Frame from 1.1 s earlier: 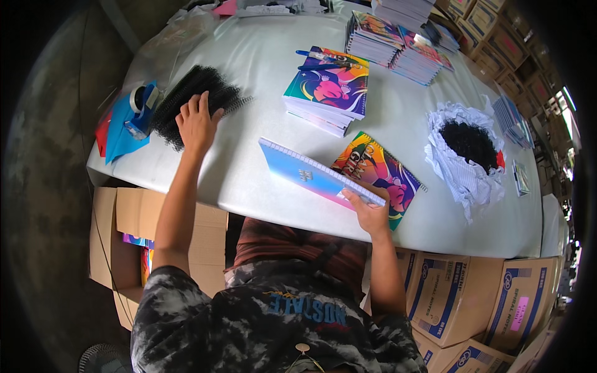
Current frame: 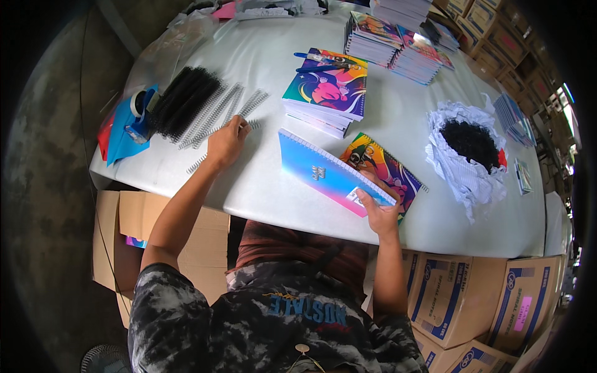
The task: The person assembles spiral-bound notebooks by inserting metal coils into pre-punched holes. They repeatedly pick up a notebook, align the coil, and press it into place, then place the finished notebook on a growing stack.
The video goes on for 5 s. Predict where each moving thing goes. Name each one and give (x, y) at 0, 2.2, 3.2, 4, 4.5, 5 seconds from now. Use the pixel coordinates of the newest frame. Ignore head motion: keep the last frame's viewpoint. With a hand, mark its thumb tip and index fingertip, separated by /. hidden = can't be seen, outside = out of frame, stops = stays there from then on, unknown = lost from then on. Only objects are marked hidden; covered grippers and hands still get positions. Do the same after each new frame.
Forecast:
Glam Girl notebook: (331, 175) (326, 182) (317, 214) (316, 212) stops
metal spiral coil: (222, 146) (272, 136) (259, 160) (275, 163) (277, 161) (297, 172)
left hand: (247, 126)/(240, 125) (287, 151)/(276, 103) (275, 225)/(247, 169) (297, 250)/(299, 202) (303, 244)/(292, 183) (315, 243)/(319, 208)
right hand: (358, 191)/(360, 174) (352, 198)/(349, 180) (321, 221)/(321, 203) (313, 213)/(314, 193) (307, 214)/(309, 187) (306, 209)/(310, 181)

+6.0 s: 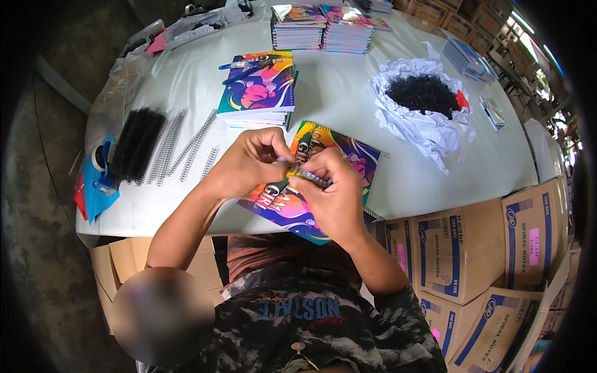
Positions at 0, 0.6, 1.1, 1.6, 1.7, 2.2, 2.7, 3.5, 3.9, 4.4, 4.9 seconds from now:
Glam Girl notebook: (297, 203) (343, 164) (319, 147) stops
Glam Girl notebook: (258, 85) (258, 85) (256, 83) (258, 81) (287, 134) (254, 108) (150, 117) (149, 169) (152, 176) (150, 175) (238, 208)
loose Glam Girl cover sheet: hidden hidden hidden hidden (287, 145) (366, 109) (289, 82) (269, 82) stops
blue-handled pliers: (243, 69) (243, 69) (243, 69) (243, 69) (243, 69) (243, 69) (243, 69) (276, 39) (313, 87) (345, 40) (267, 68)
metal spiral coil: (319, 180) (327, 192) (276, 166) stops
left hand: (287, 172)/(293, 158) (295, 198)/(287, 162) (270, 112)/(271, 89) (217, 92)/(221, 85) (213, 126)/(224, 119) (192, 102)/(204, 104) (88, 200)/(91, 181) (104, 238)/(108, 222) (106, 243)/(110, 228) (105, 235)/(111, 222) (169, 219)/(176, 208)
right hand: (302, 174)/(318, 162) (353, 216)/(383, 195) (370, 202)/(404, 187) (343, 129)/(364, 101) (346, 139)/(362, 103) (431, 132)/(433, 113) (245, 103)/(256, 85) (255, 51)/(257, 50) (265, 42)/(263, 44) (337, 59)/(343, 59) (305, 180)/(299, 132)

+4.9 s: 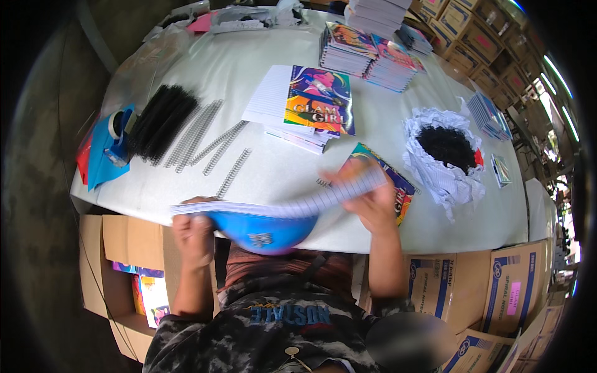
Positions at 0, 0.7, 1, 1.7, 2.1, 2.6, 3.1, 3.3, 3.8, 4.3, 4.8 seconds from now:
Glam Girl notebook: (275, 219) (313, 203) (318, 202) (305, 216) (290, 229) (306, 240) (307, 235) (293, 230) (297, 225) (347, 250) (334, 248)
metal spiral coil: (233, 173) (228, 176) (236, 183) (224, 173) (208, 185) (241, 185) (262, 194) (265, 201) (278, 197) (356, 214) (369, 230)
left hand: (200, 214)/(208, 204) (240, 151)/(243, 160) (257, 166)/(252, 185) (275, 220)/(269, 170) (271, 239)/(240, 190) (278, 261)/(268, 221) (281, 272)/(281, 226) (295, 253)/(273, 202) (303, 253)/(296, 189) (318, 229)/(322, 208) (330, 211)/(333, 206)
right hand: (352, 210)/(352, 164) (345, 217)/(344, 201) (348, 213)/(346, 200) (332, 232)/(333, 215) (315, 246)/(316, 230) (310, 247)/(310, 230) (303, 241)/(305, 221) (298, 240)/(298, 219) (296, 233)/(296, 209) (329, 232)/(339, 196) (341, 221)/(344, 212)

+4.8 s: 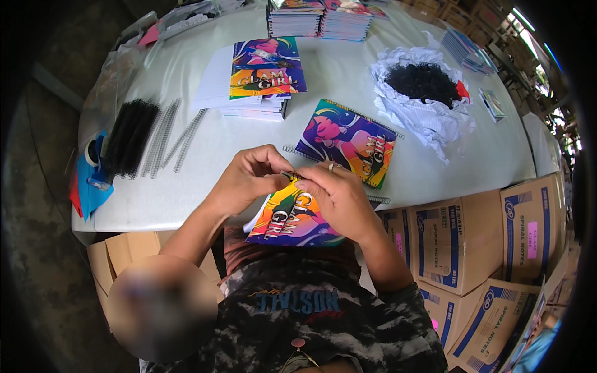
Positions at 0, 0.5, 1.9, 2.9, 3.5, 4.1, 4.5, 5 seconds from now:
Glam Girl notebook: (294, 214) (353, 147) stops
Glam Girl notebook: (216, 79) (222, 79) (262, 169) (274, 165) (274, 167) (272, 170) stops
metal spiral coil: (331, 186) (364, 123) stops
metal spiral coil: (183, 138) (183, 138) (183, 138) (163, 127) (204, 150) (203, 153) (179, 173) (202, 158)
left hand: (288, 175)/(290, 170) (246, 109)/(248, 82) (195, 156)/(191, 132) (166, 119)/(159, 121) (195, 148)/(198, 159) (193, 150)/(196, 168) (198, 163)/(205, 154) (191, 154)/(195, 173)
right hand: (301, 184)/(302, 173) (315, 168)/(336, 133) (304, 185)/(304, 165) (310, 177)/(305, 156) (310, 175)/(304, 158) (309, 179)/(298, 162) (307, 182)/(298, 166) (303, 178)/(294, 163)

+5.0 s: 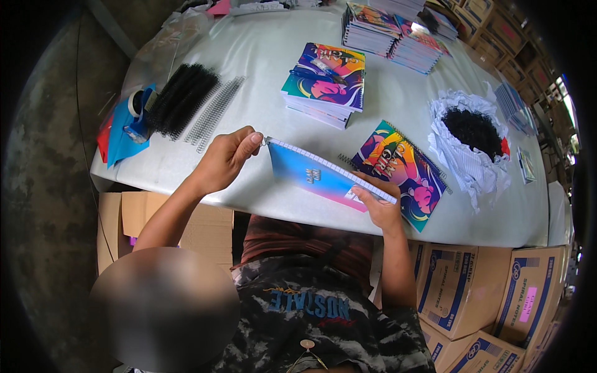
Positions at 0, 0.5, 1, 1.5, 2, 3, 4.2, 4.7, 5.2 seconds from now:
Glam Girl notebook: (326, 175) (329, 177) (322, 182) (324, 185) (303, 196) (306, 216) (293, 187) (292, 200) (319, 194)
metal spiral coil: (260, 142) (258, 140) (221, 144) (261, 148) (231, 143) (221, 180) (233, 131) (257, 170) (274, 146)
left hand: (258, 135)/(251, 154) (263, 149)/(269, 134) (267, 148)/(275, 129) (255, 154)/(265, 134) (278, 190)/(234, 134) (287, 242)/(252, 199) (290, 161)/(269, 140) (273, 210)/(243, 148) (312, 208)/(298, 167)
right hand: (355, 190)/(351, 174) (356, 194)/(352, 175) (352, 202)/(347, 181) (347, 200)/(344, 180) (324, 214)/(324, 193) (318, 217)/(311, 199) (296, 197)/(292, 175) (304, 204)/(294, 180) (319, 201)/(317, 175)

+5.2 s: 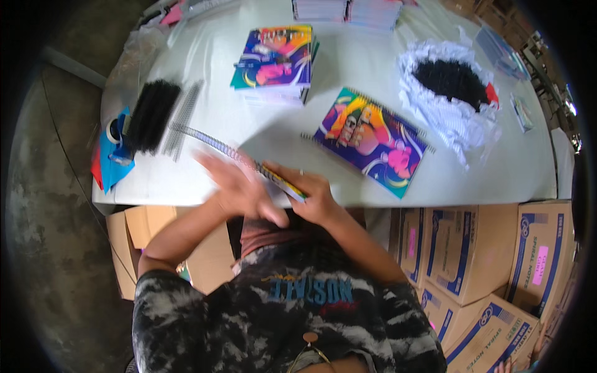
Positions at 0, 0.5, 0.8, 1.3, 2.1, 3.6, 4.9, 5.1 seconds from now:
Glam Girl notebook: (278, 181) (249, 174) (239, 175) (272, 183) (301, 176) (368, 136) (367, 120) (367, 120)
Glam Girl notebook: (274, 59) (274, 59) (274, 59) (274, 59) (274, 59) (274, 59) (272, 57) (282, 45)
metal spiral coil: (222, 147) (206, 172) (217, 163) (211, 146) (310, 163) (352, 165) (351, 147) (351, 147)
left hand: (277, 194)/(246, 162) (286, 89)/(265, 51) (238, 15)/outside (269, 211)/(244, 164) (258, 189)/(259, 161) (325, 160)/(322, 121) (280, 91)/(283, 68) (256, 63)/(262, 56)
right hand: (282, 186)/(270, 163) (248, 196)/(235, 179) (266, 191)/(249, 172) (279, 181)/(268, 160) (267, 211)/(269, 149) (374, 177)/(409, 159) (392, 165)/(432, 156) (379, 144)/(411, 125)

